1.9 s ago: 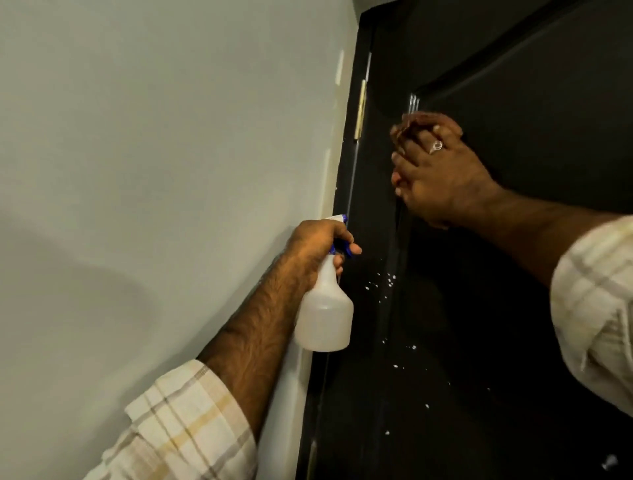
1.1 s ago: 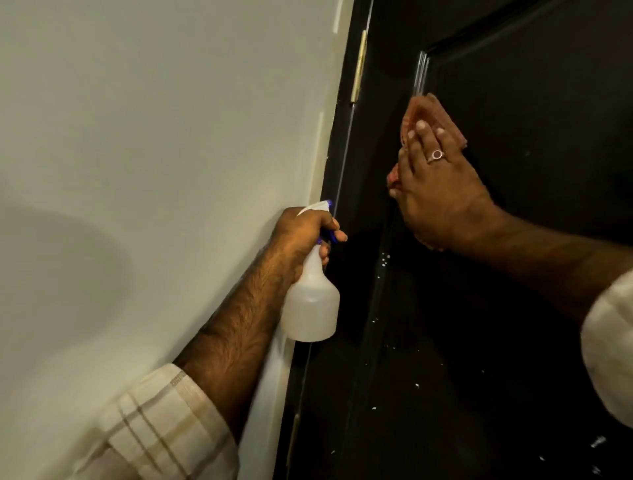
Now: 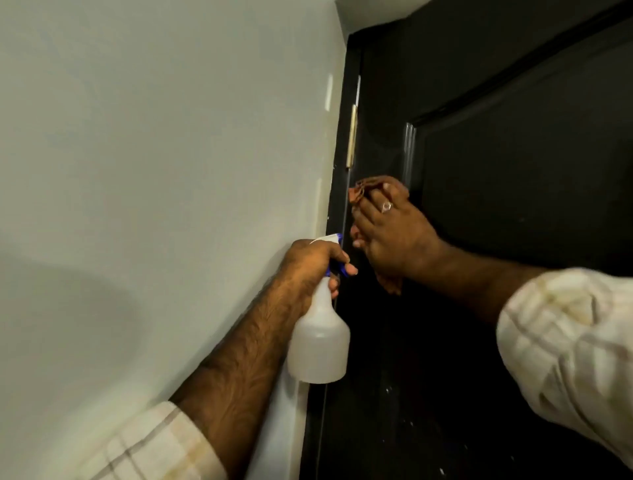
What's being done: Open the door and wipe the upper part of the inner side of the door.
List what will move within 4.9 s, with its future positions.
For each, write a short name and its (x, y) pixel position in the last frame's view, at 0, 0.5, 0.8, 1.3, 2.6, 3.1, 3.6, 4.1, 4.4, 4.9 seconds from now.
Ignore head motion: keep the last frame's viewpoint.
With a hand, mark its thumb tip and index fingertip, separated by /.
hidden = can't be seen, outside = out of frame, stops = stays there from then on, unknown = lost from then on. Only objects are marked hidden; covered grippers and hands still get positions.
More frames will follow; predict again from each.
white spray bottle with blue nozzle: (319, 336) (316, 321) (305, 354) (297, 471) outside outside outside outside outside outside
orange checked cloth: (376, 190) (364, 226) (381, 153) (383, 373) (400, 453) (350, 332) (494, 364) (451, 390) outside outside
left hand: (342, 259)/(344, 259) (341, 249)/(344, 248) (331, 274)/(334, 272) (322, 376)/(328, 378) (333, 428)/(344, 433) (309, 448)/(316, 450) outside outside outside outside
right hand: (356, 239)/(355, 202) (347, 287)/(337, 250) (366, 200)/(363, 166) (370, 437)/(367, 381) outside/(378, 460) (337, 383)/(332, 340) (476, 434)/(474, 367) (420, 458)/(422, 403) outside outside

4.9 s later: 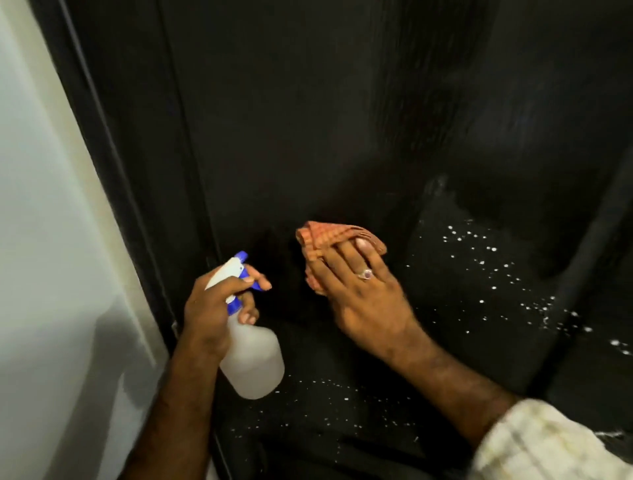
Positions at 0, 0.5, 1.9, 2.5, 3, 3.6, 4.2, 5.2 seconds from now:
white spray bottle with blue nozzle: (250, 352) (306, 338) (321, 373) (410, 388) (449, 369) (445, 378) (486, 372) (484, 257)
orange checked cloth: (331, 241) (383, 180) (513, 293) (597, 281) (601, 310) outside outside outside
left hand: (250, 278)/(262, 278) (314, 272)/(323, 270) (339, 306)/(348, 310) (450, 323)/(446, 332) (478, 303)/(497, 318) (475, 306)/(489, 322) (525, 296)/(538, 312) (560, 127)/(558, 149)
right hand: (339, 291)/(321, 255) (372, 244)/(361, 197) (480, 327)/(485, 289) (507, 306)/(547, 271) (535, 327)/(585, 297) (589, 364)/(630, 325) (557, 351)/(595, 312) outside

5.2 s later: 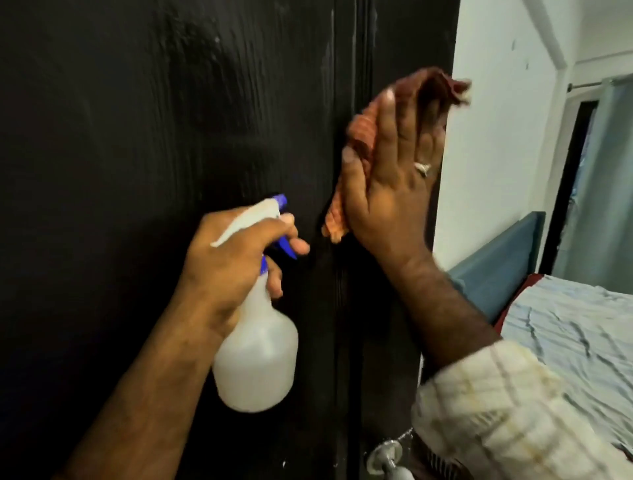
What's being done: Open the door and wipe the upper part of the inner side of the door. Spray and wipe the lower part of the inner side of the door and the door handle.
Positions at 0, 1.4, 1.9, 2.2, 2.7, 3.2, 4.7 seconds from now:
white spray bottle with blue nozzle: (255, 348) outside outside outside outside outside outside
orange checked cloth: (391, 119) (321, 365) (299, 430) outside outside outside (256, 447)
dark panelled door: (158, 247) (158, 247) (158, 247) (158, 247) (158, 247) (158, 247) outside
left hand: (284, 218)/(290, 235) (232, 371)/(239, 382) (224, 470)/(234, 478) outside outside outside outside
right hand: (355, 150)/(393, 103) (312, 379)/(316, 344) (298, 413)/(289, 406) outside outside outside (241, 476)/(241, 454)

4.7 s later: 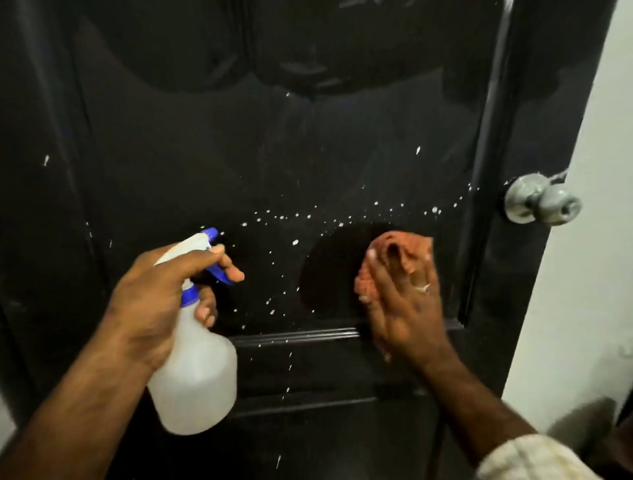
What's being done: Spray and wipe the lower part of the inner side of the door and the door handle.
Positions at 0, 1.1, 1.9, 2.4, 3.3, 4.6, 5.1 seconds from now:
white spray bottle with blue nozzle: (193, 368) (232, 280) (240, 242) (194, 243) (107, 288) outside outside
orange checked cloth: (394, 252) (418, 201) (428, 79) (382, 57) (260, 208) (34, 115) (48, 208)
dark panelled door: (287, 178) (294, 133) (267, 115) stops
left hand: (220, 250)/(228, 269) (268, 166)/(275, 183) (276, 129)/(281, 147) (226, 125)/(234, 146) (136, 164)/(149, 181) outside outside
right hand: (367, 287)/(373, 249) (392, 214)/(421, 181) (397, 88)/(435, 52) (337, 86)/(372, 43) (254, 253)/(240, 212) (66, 169)/(22, 121) (88, 252)/(42, 219)

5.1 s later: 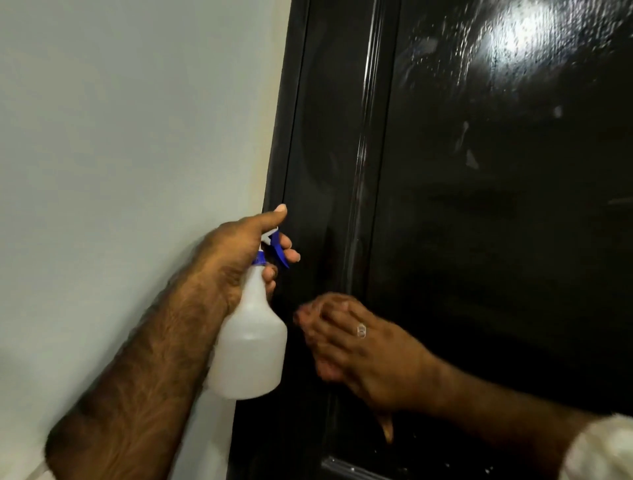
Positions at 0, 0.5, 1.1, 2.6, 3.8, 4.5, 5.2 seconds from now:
white spray bottle with blue nozzle: (248, 338) (244, 343) (241, 396) outside outside outside outside
orange checked cloth: (318, 322) (314, 159) (312, 168) outside outside outside outside
left hand: (284, 207)/(290, 244) (275, 216)/(282, 249) (266, 269)/(276, 300) outside outside outside outside
right hand: (334, 367)/(312, 328) (294, 211)/(293, 175) (303, 183)/(314, 143) outside outside outside outside

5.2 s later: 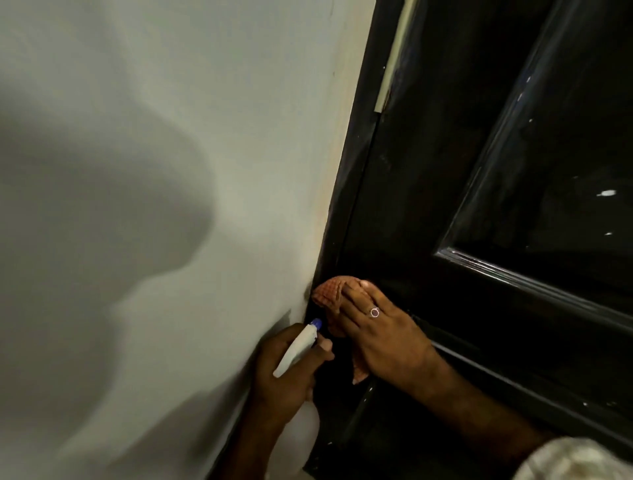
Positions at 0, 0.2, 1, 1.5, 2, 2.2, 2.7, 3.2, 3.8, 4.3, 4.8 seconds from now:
white spray bottle with blue nozzle: (295, 432) (303, 411) (385, 290) (406, 339) (407, 344) (434, 356) (478, 342) (539, 378) (574, 422) outside outside
orange checked cloth: (336, 299) (392, 161) outside (553, 266) (483, 239) outside (596, 209) outside outside outside outside
left hand: (326, 343)/(319, 340) (333, 313)/(330, 316) (449, 149)/(442, 164) (481, 217)/(476, 243) (499, 217)/(487, 240) (540, 229)/(529, 252) (593, 214)/(575, 234) outside outside outside outside
right hand: (356, 353)/(338, 306) (391, 196)/(390, 141) (573, 39)/outside (529, 301)/(542, 249) (469, 281)/(473, 237) outside (551, 266)/(579, 201) outside outside outside outside

